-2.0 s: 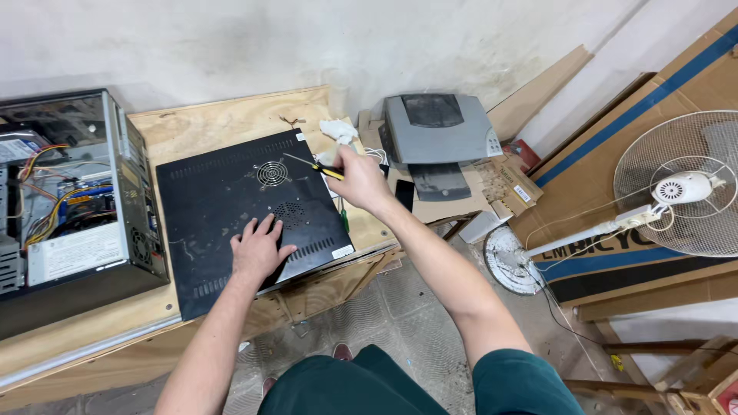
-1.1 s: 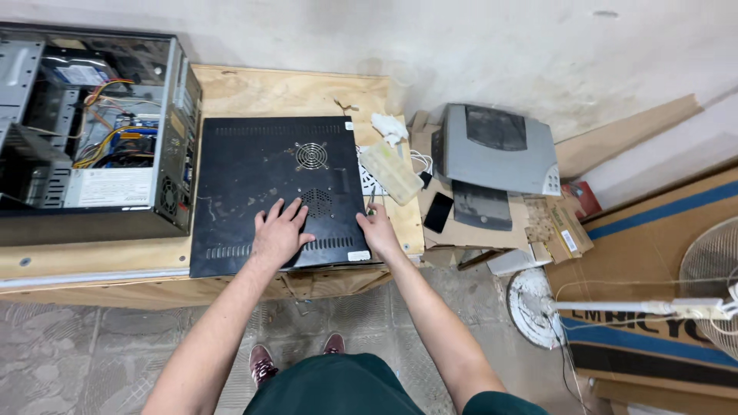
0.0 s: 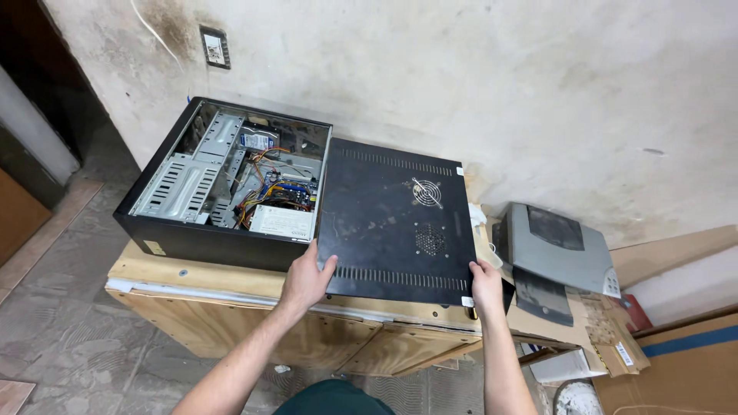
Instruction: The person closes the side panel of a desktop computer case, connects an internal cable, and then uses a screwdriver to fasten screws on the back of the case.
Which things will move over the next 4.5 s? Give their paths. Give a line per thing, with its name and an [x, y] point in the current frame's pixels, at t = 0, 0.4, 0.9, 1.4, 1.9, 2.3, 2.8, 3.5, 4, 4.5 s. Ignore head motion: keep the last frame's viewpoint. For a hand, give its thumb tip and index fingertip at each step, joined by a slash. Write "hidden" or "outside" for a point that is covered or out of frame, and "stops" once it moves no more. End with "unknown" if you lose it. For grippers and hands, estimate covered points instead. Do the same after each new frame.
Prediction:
black computer side panel: [395, 219] [360, 194] [298, 156] [271, 157] [258, 154] [253, 161] [254, 159] [250, 128] [255, 136] [256, 137]
left hand: [334, 257]/[317, 245] [286, 239]/[268, 227] [224, 211]/[206, 200] [196, 201]/[178, 193] [185, 182]/[168, 172] [190, 190]/[168, 176] [197, 190]/[181, 174] [149, 128]/[148, 118] [215, 143]/[228, 148] [282, 185]/[274, 146]
right hand: [469, 261]/[469, 258] [440, 233]/[440, 225] [386, 185]/[386, 178] [348, 187]/[352, 181] [325, 190]/[333, 189] [318, 198]/[329, 199] [334, 195]/[338, 193] [348, 139]/[351, 146] [351, 142]/[349, 150] [347, 155]/[346, 157]

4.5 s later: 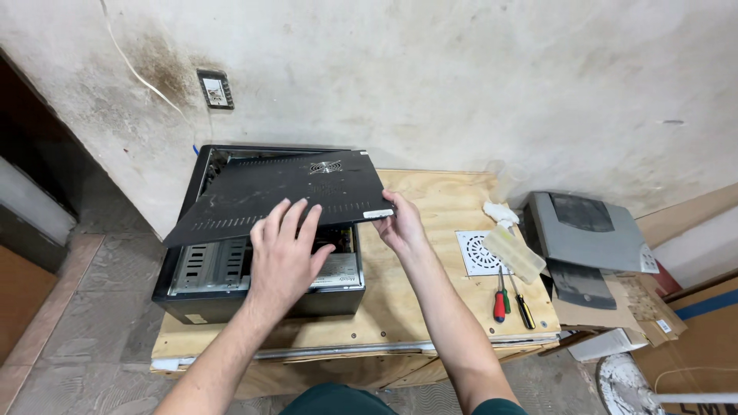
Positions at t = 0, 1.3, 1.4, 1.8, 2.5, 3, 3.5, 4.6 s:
black computer side panel: [288, 194] [277, 175] [272, 176] [261, 172] [258, 181] [236, 187] [233, 190] [227, 190]
fan cable with white connectors: hidden [363, 203] [362, 201] [375, 210] [340, 236] [328, 239] [339, 235] [332, 231]
yellow and red power cable with black connectors: [294, 243] [294, 243] [294, 243] [294, 243] [294, 243] [294, 243] [294, 243] [309, 227]
left hand: [329, 244]/[318, 207] [304, 213]/[308, 208] [293, 210]/[298, 205] [257, 200]/[265, 194] [253, 213]/[260, 207] [201, 221]/[213, 211] [178, 251]/[175, 213] [308, 227]/[289, 245]
right hand: [382, 192]/[380, 194] [351, 186]/[348, 179] [360, 176]/[359, 182] [368, 194]/[363, 190] [352, 234]/[345, 222] [331, 219]/[325, 207] [334, 216]/[327, 207] [341, 216]/[335, 201]

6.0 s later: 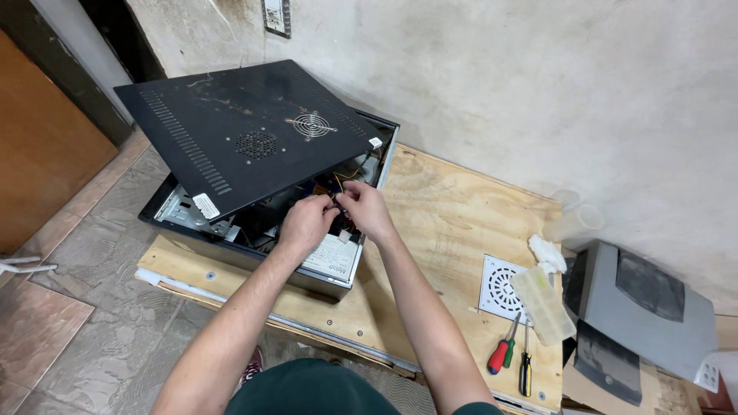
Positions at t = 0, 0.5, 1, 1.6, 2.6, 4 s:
fan cable with white connectors: [345, 207] [343, 213] [359, 218] [359, 213] [364, 207] [360, 207]
yellow and red power cable with black connectors: [332, 202] [334, 200] [348, 199] [341, 199] [344, 200] [346, 219]
left hand: [334, 210]/[331, 210] [337, 185]/[336, 181] [344, 202]/[350, 192] [336, 207]/[341, 200] [337, 209]/[345, 199] [341, 215]/[344, 207]
right hand: [338, 194]/[342, 183] [343, 208]/[342, 192] [363, 217]/[363, 205] [362, 213]/[361, 208] [367, 201]/[360, 193] [356, 207]/[358, 195]

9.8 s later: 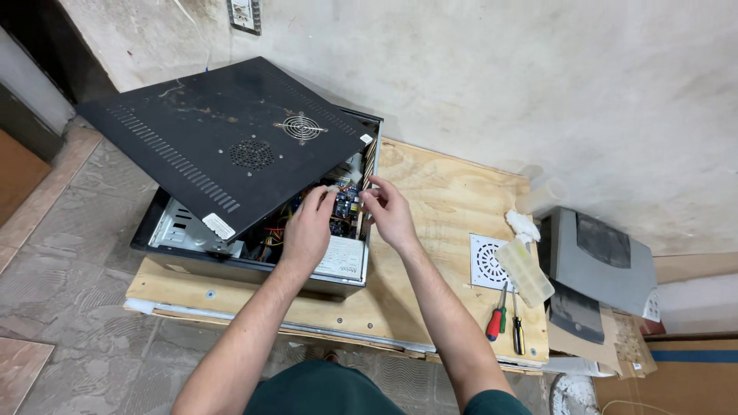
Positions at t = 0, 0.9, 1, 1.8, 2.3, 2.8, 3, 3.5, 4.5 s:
black computer side panel: [232, 138] [220, 133] [226, 131] [252, 139] [269, 145] [286, 168] [289, 177] stops
fan cable with white connectors: [355, 196] [304, 202] [301, 206] hidden hidden hidden hidden hidden hidden
yellow and red power cable with black connectors: [331, 194] [303, 217] [303, 217] [303, 217] [303, 217] hidden hidden hidden hidden
left hand: [325, 205]/[333, 190] [278, 201]/[276, 191] [265, 192]/[263, 177] [202, 118]/[189, 111] [168, 121]/[147, 123] [201, 191]/[170, 189] [207, 202]/[175, 197] [214, 199]/[180, 190] [217, 204]/[202, 179]
right hand: [363, 195]/[368, 178] [305, 192]/[301, 191] [301, 195]/[300, 193] [281, 200]/[329, 185] [307, 202]/[339, 174] [353, 227]/[361, 201] [354, 232]/[362, 207] [357, 231]/[365, 209] [357, 227]/[374, 206]

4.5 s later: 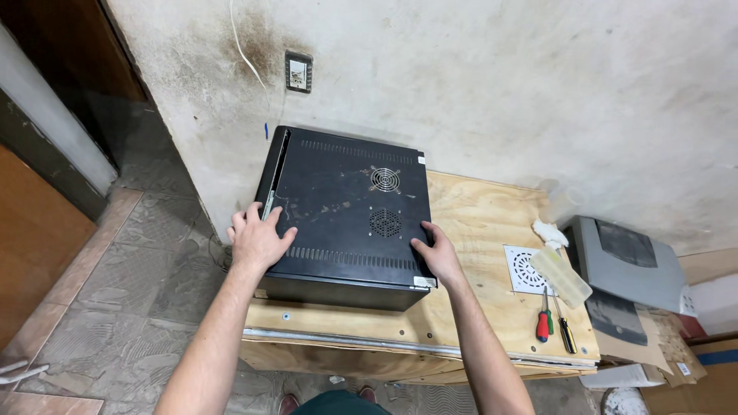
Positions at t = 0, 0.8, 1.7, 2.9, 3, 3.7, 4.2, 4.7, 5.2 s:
black computer side panel: [349, 207] [344, 203] [348, 205] [361, 214] [368, 214] [398, 215] [416, 225] [443, 225] [440, 228]
black desktop computer case: [343, 219] [343, 219] [343, 219] [361, 219] [368, 219] [398, 220] [415, 233] [438, 237] [436, 239]
left hand: [293, 231]/[278, 211] [288, 229]/[274, 207] [317, 254]/[304, 233] [405, 294]/[362, 293] [406, 293]/[363, 291] [386, 294]/[350, 270] [366, 282]/[344, 247] [397, 266]/[373, 233] [400, 293]/[374, 239]
right hand: [412, 240]/[422, 222] [392, 230]/[411, 205] [394, 208]/[405, 187] [418, 170]/[423, 156] [427, 174]/[434, 160] [472, 207]/[487, 200] [495, 248]/[514, 247] [492, 286]/[517, 267] [483, 296]/[513, 265]

